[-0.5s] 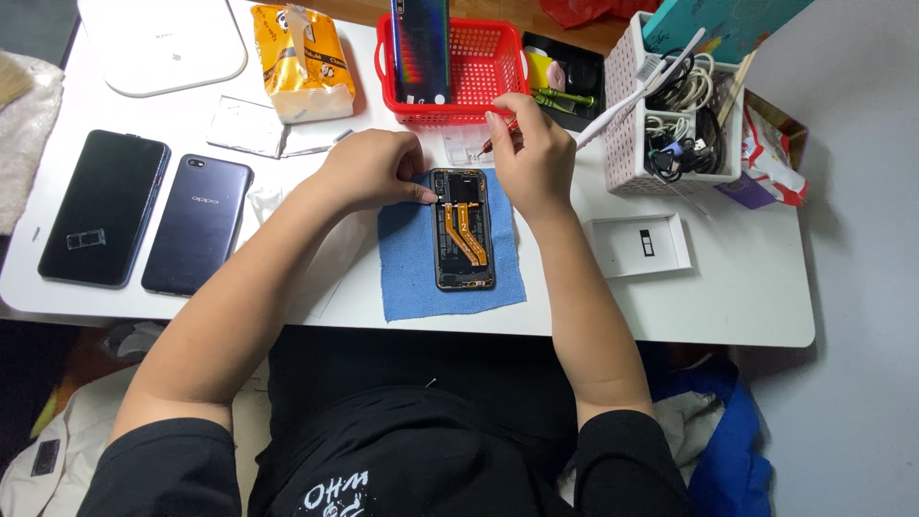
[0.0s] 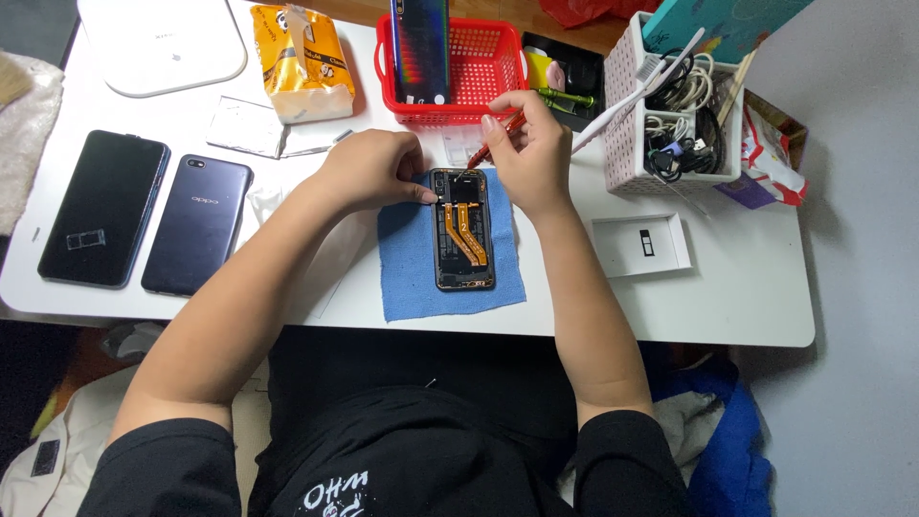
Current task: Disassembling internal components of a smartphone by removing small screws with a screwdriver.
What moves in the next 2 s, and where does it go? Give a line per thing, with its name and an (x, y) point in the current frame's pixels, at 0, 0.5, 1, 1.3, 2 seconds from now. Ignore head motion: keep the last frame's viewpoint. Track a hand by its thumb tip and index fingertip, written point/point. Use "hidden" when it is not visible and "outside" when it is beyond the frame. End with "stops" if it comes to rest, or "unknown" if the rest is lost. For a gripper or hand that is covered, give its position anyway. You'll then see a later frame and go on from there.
red precision screwdriver: (492, 144) (481, 160) stops
right hand: (487, 120)/(492, 111) (477, 129)/(479, 123) stops

